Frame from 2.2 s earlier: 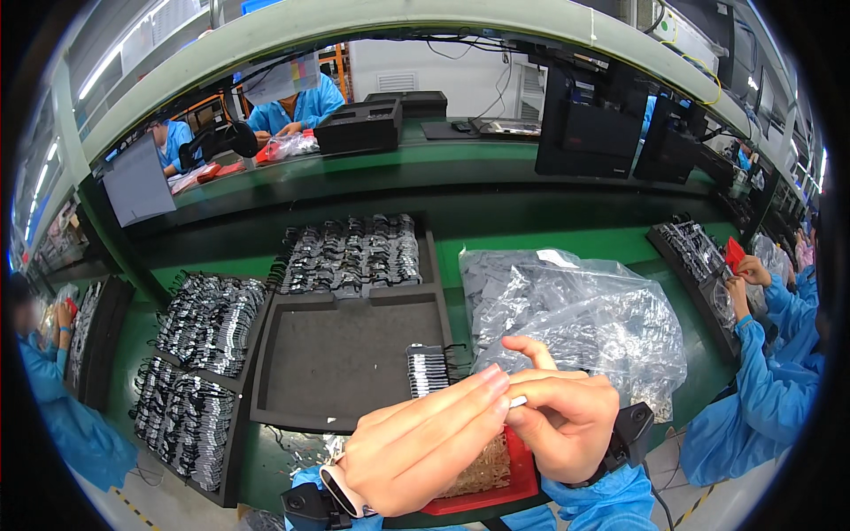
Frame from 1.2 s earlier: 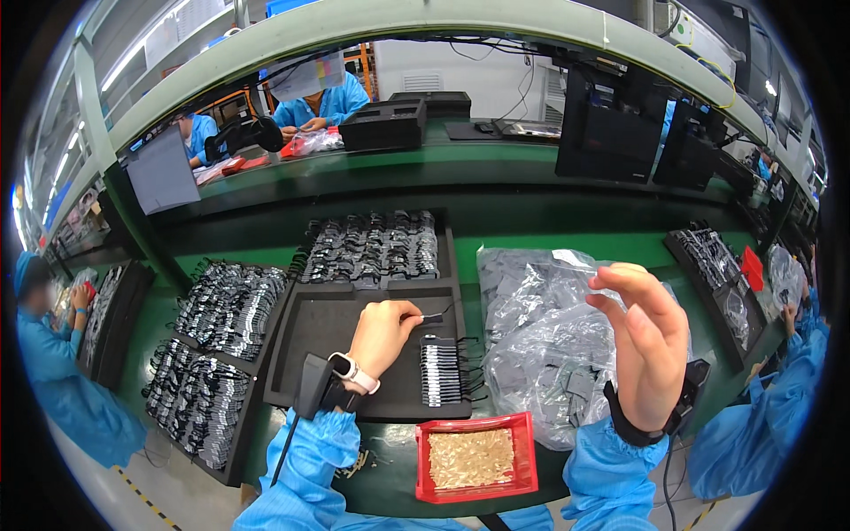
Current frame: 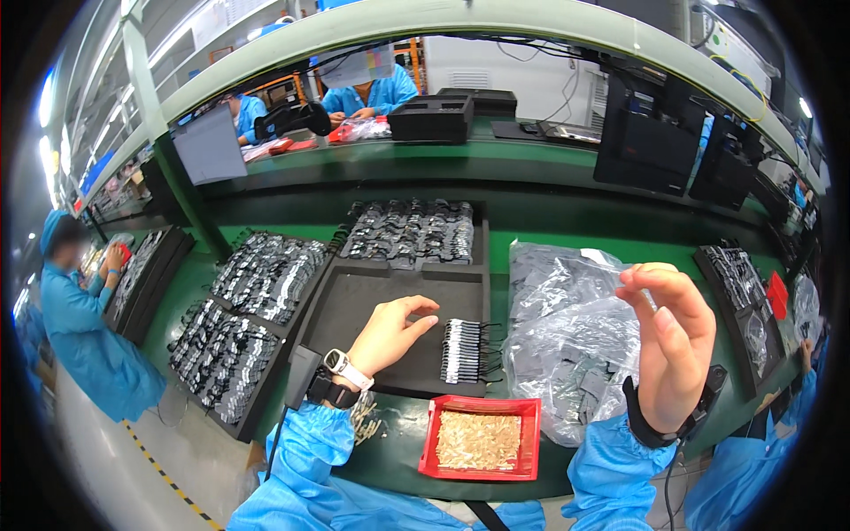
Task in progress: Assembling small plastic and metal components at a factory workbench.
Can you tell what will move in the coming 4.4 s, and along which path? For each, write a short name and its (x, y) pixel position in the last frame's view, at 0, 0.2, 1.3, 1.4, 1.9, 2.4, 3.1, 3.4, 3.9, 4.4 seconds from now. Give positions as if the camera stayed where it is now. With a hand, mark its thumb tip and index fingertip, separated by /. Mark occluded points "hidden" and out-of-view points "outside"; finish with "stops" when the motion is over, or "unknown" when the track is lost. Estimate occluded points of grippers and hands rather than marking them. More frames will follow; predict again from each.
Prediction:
black flex cable with adhesive backing: hidden hidden hidden (332, 379) (326, 379) (378, 364) (518, 325) (509, 331) (560, 356) (735, 298)
left hand: (433, 320)/(435, 306) (392, 369)/(390, 359) (337, 389)/(337, 384) (330, 384)/(326, 379) (324, 378)/(323, 377) (375, 355)/(375, 348) (492, 340)/(496, 329) (490, 348)/(492, 339) (499, 360)/(498, 359) (517, 409)/(513, 405)
right hand: (658, 320)/(639, 275) (669, 322)/(645, 279) (657, 340)/(633, 300) (647, 340)/(623, 301) (623, 339)/(603, 303) (514, 365)/(504, 335) (525, 341)/(529, 328) (516, 347)/(520, 334) (536, 359)/(538, 340) (772, 310)/(769, 293)

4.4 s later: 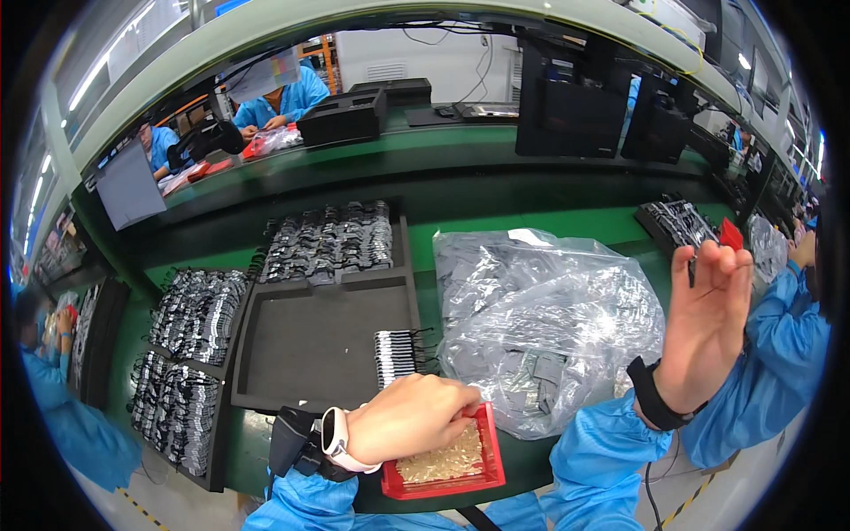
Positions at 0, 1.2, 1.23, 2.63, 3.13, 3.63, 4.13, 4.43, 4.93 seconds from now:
black flex cable with adhesive backing: (692, 269) (732, 286) (731, 285) (464, 347) (463, 348) (463, 348) (435, 332) (419, 323) (432, 321)
gray plastic plate: hidden (530, 376) (525, 376) (409, 354) (412, 356) (418, 358) (389, 340) (433, 362) (466, 376)
left hand: (464, 418)/(460, 413) (533, 374)/(533, 357) (527, 377)/(526, 359) (427, 368)/(429, 308) (431, 371)/(426, 310) (436, 373)/(433, 324) (397, 352)/(380, 309) (440, 372)/(417, 343) (419, 358)/(423, 337)
right hand: (739, 277)/(734, 259) (734, 300)/(736, 279) (726, 298)/(729, 277) (444, 383)/(440, 374) (441, 385)/(441, 374) (440, 387)/(441, 376) (451, 364)/(471, 315) (444, 353)/(445, 333) (457, 355)/(445, 347)

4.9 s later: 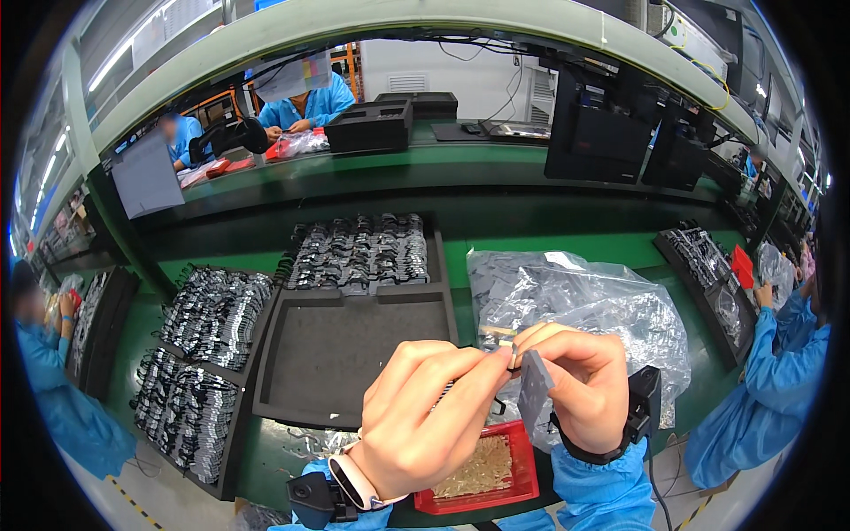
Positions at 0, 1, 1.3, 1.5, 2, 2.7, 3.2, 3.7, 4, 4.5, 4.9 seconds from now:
black flex cable with adhesive backing: (505, 339) (504, 333) (508, 328) (504, 334) (500, 357) (498, 389) (544, 349) (615, 301) (617, 304) (572, 318) (493, 448)
gray plastic plate: (534, 390) (528, 376) (523, 373) (516, 380) (518, 390) (497, 425) (553, 386) (629, 324) (630, 330) (576, 356) (500, 398)
left hand: (487, 374)/(501, 354) (464, 388)/(496, 362) (475, 392)/(493, 356) (464, 390)/(490, 359) (453, 367)/(466, 352) (472, 384)/(477, 365) (452, 378)/(457, 367) (480, 438)/(478, 433) (477, 437)/(475, 431) (533, 433)/(546, 397) (473, 381)/(503, 371)
right hand: (525, 371)/(515, 363) (524, 352)/(512, 341) (524, 351)/(511, 339) (519, 357)/(506, 343) (518, 362)/(511, 353) (507, 402)/(509, 396) (558, 358)/(552, 357) (639, 303)/(624, 294) (640, 314)/(625, 303) (580, 331)/(581, 318) (530, 397)/(523, 395)

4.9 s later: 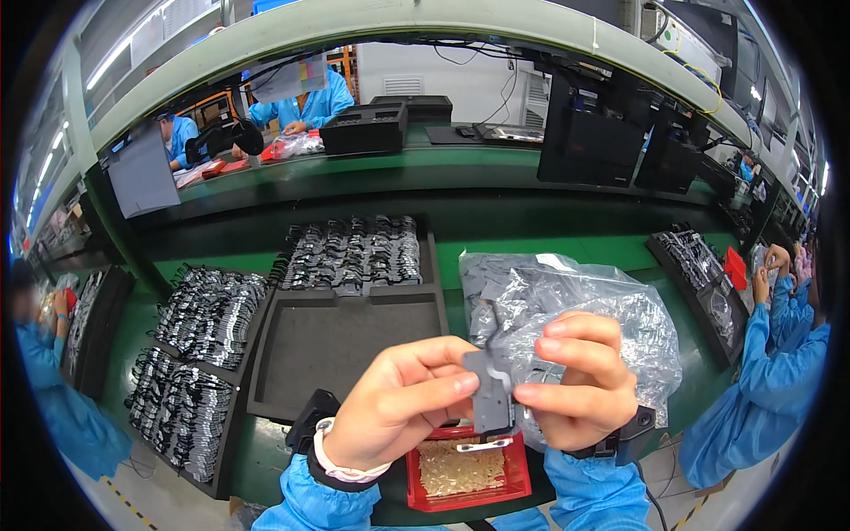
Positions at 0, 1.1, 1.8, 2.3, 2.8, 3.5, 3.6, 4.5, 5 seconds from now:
black flex cable with adhesive backing: (483, 442) (504, 379) (478, 363) (464, 357) (431, 366) (496, 379) (497, 379) (504, 401) (572, 399)
gray plastic plate: (490, 393) (486, 391) (455, 391) (456, 387) (473, 385) (495, 383) (497, 382) (513, 380) (584, 374)
left hand: (463, 375)/(492, 367) (461, 398)/(464, 381) (477, 396)/(473, 376) (470, 385)/(459, 368) (454, 386)/(443, 361) (467, 394)/(468, 374) (471, 396)/(471, 377) (475, 392)/(478, 381) (460, 377)/(462, 370)
right hand: (520, 393)/(512, 389) (508, 398)/(510, 379) (482, 409)/(491, 390) (472, 412)/(484, 384) (478, 401)/(485, 380) (494, 386)/(515, 324) (497, 387)/(513, 336) (506, 381)/(504, 373) (588, 378)/(574, 379)

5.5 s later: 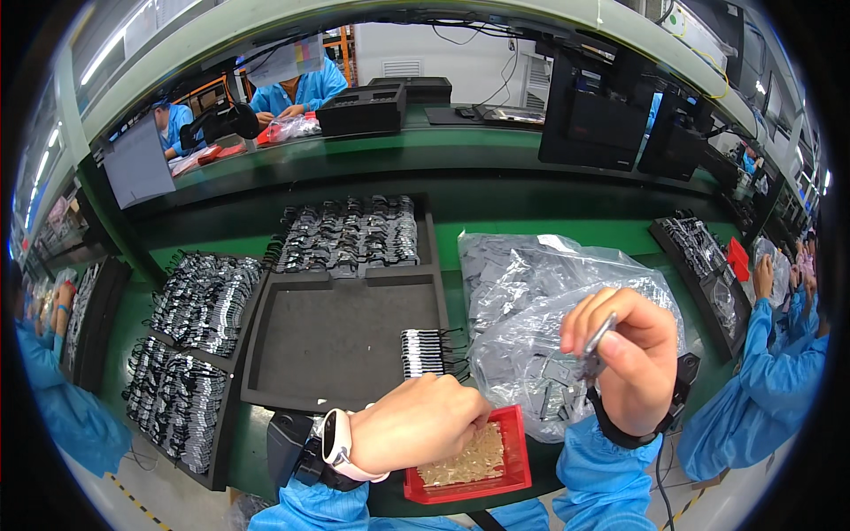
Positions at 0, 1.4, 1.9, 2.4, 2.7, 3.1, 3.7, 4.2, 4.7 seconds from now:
gray plastic plate: (596, 341) (499, 379) (499, 393) (505, 394) (509, 394) (514, 395) (521, 394) (520, 382) (524, 385)
left hand: (470, 425)/(469, 422) (472, 381)/(488, 363) (474, 397)/(493, 377) (477, 396)/(500, 384) (498, 400)/(509, 381) (501, 409)/(495, 386) (494, 401)/(502, 385) (507, 413)/(506, 365) (460, 406)/(491, 386)
right hand: (604, 343)/(590, 339) (500, 382)/(503, 374) (500, 389)/(502, 383) (514, 391)/(502, 383) (505, 390)/(504, 386) (508, 395)/(513, 386) (508, 394)/(512, 386) (521, 379)/(521, 367) (508, 353)/(480, 355)

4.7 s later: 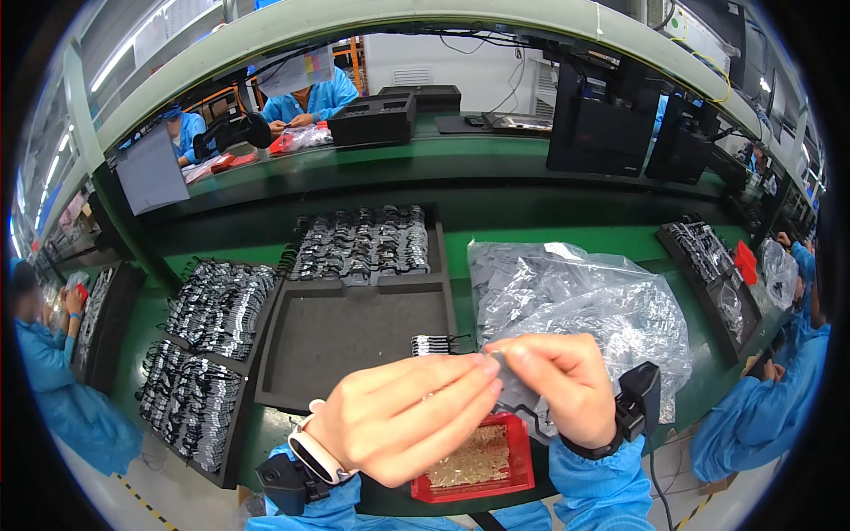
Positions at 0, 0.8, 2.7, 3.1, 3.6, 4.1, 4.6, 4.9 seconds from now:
gray plastic plate: (511, 381) (432, 334) (406, 346) (406, 346) hidden hidden hidden hidden
black flex cable with adhesive backing: hidden hidden (327, 431) (325, 416) (404, 359) (511, 315) (527, 343) (528, 328)
left hand: (463, 405)/(492, 387) (410, 333)/(418, 326) (325, 436)/(325, 430) (324, 407)/(328, 404) (433, 382)/(447, 388) (464, 364)/(469, 344) (492, 365)/(487, 353) (491, 375)/(482, 356)
right hand: (509, 357)/(484, 358) (643, 356)/(603, 317) (617, 363)/(591, 355) (543, 363)/(525, 360) (464, 413)/(443, 387) (489, 366)/(493, 350) (536, 349)/(540, 345) (545, 352)/(538, 337)

